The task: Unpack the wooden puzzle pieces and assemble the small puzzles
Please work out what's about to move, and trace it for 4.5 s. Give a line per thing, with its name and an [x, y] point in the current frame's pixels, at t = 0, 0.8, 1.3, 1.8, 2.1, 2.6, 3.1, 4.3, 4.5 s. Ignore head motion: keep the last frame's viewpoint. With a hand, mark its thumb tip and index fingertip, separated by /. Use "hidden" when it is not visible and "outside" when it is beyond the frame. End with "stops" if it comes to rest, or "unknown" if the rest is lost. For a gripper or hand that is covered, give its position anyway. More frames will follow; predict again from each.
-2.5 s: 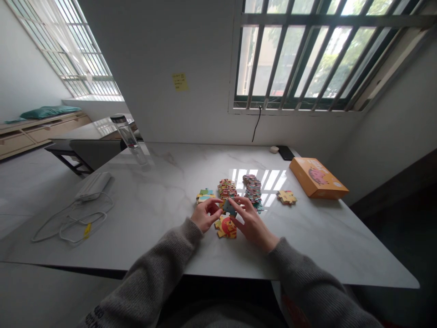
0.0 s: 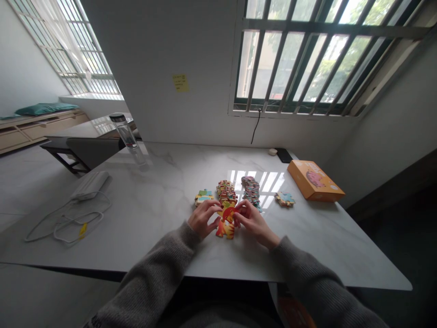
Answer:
red and yellow puzzle piece: [229, 213] [226, 217] [252, 203] [285, 197] stops
yellow and orange striped puzzle piece: [226, 230] [226, 230] [226, 230] [226, 230] [226, 230] [227, 229] [228, 214] [204, 193] [205, 194]
left hand: [218, 218]/[223, 213] [220, 225]/[220, 220] [224, 228]/[224, 215] [225, 230]/[224, 218] [224, 230]/[224, 216] [218, 234]/[226, 219] [215, 218]/[221, 214] [201, 201]/[203, 195] [202, 203]/[204, 198]
right hand: [233, 213]/[237, 211] [231, 225]/[228, 213] [260, 209]/[256, 198] [291, 203]/[288, 192] [291, 204]/[286, 190] [253, 217]/[243, 208] [231, 216]/[228, 211] [233, 213]/[231, 205] [234, 213]/[231, 204]

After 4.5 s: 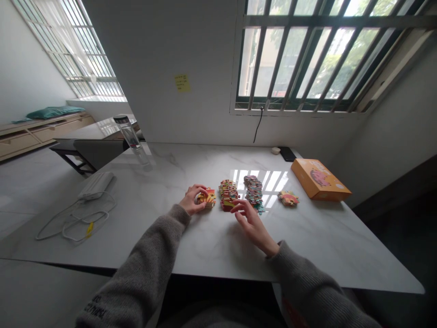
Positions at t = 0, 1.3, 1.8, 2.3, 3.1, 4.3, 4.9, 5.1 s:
small stack of puzzle pieces: hidden [230, 202] [231, 210] [231, 223] [231, 228] hidden hidden hidden
orange puzzle piece with green stripe: hidden hidden hidden hidden [228, 218] [208, 194] stops
left hand: [205, 203]/[206, 197] [205, 200]/[209, 199] [225, 219]/[225, 205] [229, 234]/[230, 226] [221, 224]/[224, 216] [203, 202]/[206, 199] [221, 223]/[225, 216] [224, 226]/[228, 215]
right hand: [236, 212]/[234, 204] [233, 207]/[229, 196] [233, 207]/[231, 203] [230, 220]/[228, 213] [229, 224]/[226, 212] [235, 217]/[228, 203] [231, 230]/[226, 214] [231, 226]/[229, 210]

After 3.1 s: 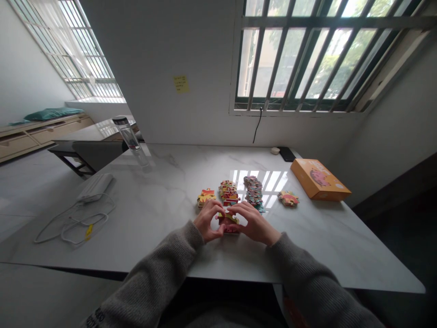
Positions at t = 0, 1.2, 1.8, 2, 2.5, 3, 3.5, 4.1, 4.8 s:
orange puzzle piece with green stripe: [228, 219] [208, 195] [206, 194] [206, 194] hidden hidden hidden hidden hidden
pink and yellow puzzle piece: hidden [230, 225] [230, 222] [231, 219] [209, 196] stops
pink puzzle piece: hidden hidden hidden hidden [230, 224] [230, 224] [229, 224] [230, 217] [226, 207]
left hand: [221, 225]/[224, 217] [203, 203]/[205, 200] [221, 224]/[225, 217] [224, 227]/[228, 216] [206, 202]/[208, 198] [200, 199]/[203, 196] [212, 214]/[215, 212] [223, 217]/[226, 210] unknown
right hand: [229, 225]/[226, 213] [235, 218]/[228, 204] [231, 231]/[226, 215] [231, 227]/[229, 211] [236, 215]/[234, 194] [238, 215]/[233, 196] [230, 231]/[226, 222] [230, 227]/[226, 209] [232, 210]/[231, 201]

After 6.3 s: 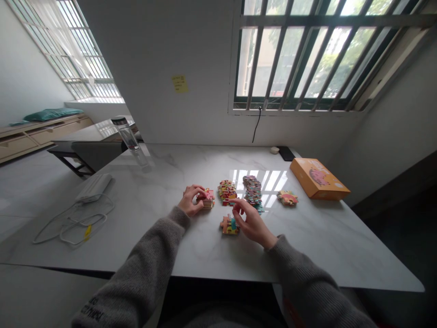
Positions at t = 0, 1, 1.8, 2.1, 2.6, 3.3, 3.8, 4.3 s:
teal and orange puzzle piece: [229, 224] [232, 220] [289, 196] [291, 194] [288, 195] stops
left hand: [200, 201]/[205, 198] [222, 227]/[225, 218] [223, 224]/[225, 224] [221, 221]/[225, 223] [221, 221]/[224, 222] [225, 230]/[228, 222] [226, 229]/[229, 223] [227, 226]/[228, 217]
right hand: [235, 212]/[228, 203] [230, 228]/[229, 217] [286, 201]/[285, 193] [291, 199]/[289, 192] [290, 199]/[285, 197] [289, 195]/[284, 189] [255, 211]/[249, 203] [235, 227]/[232, 218]

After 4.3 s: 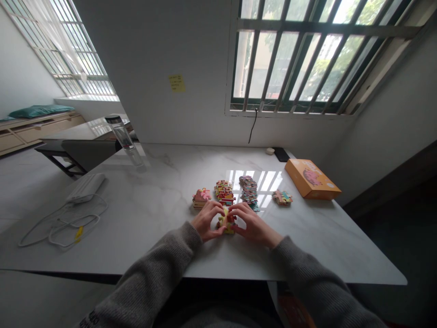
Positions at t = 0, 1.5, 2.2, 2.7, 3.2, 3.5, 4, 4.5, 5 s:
peach and lime puzzle piece: [227, 218] [281, 195] [283, 196] [283, 196] [283, 196] [283, 196] [283, 196] [283, 196] hidden
yellow and peach puzzle piece: hidden [228, 225] [226, 217] [225, 219] [202, 194] stops
red and orange multicolored puzzle piece: hidden hidden hidden hidden [226, 225] [226, 225] [225, 224] [228, 220] [257, 196]
left hand: [223, 226]/[224, 217] [221, 231]/[225, 219] [218, 223]/[221, 217] [218, 227]/[223, 221] [197, 199]/[202, 195] [199, 201]/[203, 198] [214, 218]/[217, 215] [220, 226]/[223, 218] [224, 233]/[228, 221]
right hand: [232, 226]/[228, 218] [285, 195]/[279, 192] [234, 225]/[226, 216] [226, 226]/[222, 213] [233, 219]/[227, 203] [233, 219]/[226, 206] [229, 233]/[223, 223] [231, 226]/[228, 216] [263, 202]/[259, 197]

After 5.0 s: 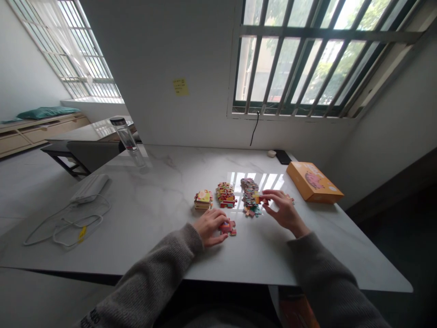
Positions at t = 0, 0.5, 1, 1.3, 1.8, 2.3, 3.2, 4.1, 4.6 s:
red and orange multicolored puzzle piece: [259, 199] [286, 198] [285, 199] [285, 199] [285, 199] hidden hidden hidden hidden
coral red puzzle piece: [228, 227] [228, 225] [228, 223] [228, 221] [251, 201] [285, 197] stops
purple and red puzzle piece: hidden hidden hidden [229, 228] [229, 228] [228, 227] [228, 215] [205, 197] [204, 197]
left hand: [225, 235]/[229, 224] [225, 234]/[228, 228] [224, 231]/[227, 222] [223, 227]/[225, 220] [225, 229]/[227, 212] [224, 233]/[226, 226] [226, 226]/[222, 222] [204, 207]/[209, 201] [199, 202]/[203, 198]
right hand: [264, 205]/[260, 199] [290, 200]/[287, 199] [289, 198]/[285, 197] [247, 219]/[242, 211] [257, 207]/[255, 198] [291, 200]/[289, 194] [227, 222]/[228, 210] [234, 217]/[230, 206] [238, 215]/[231, 211]

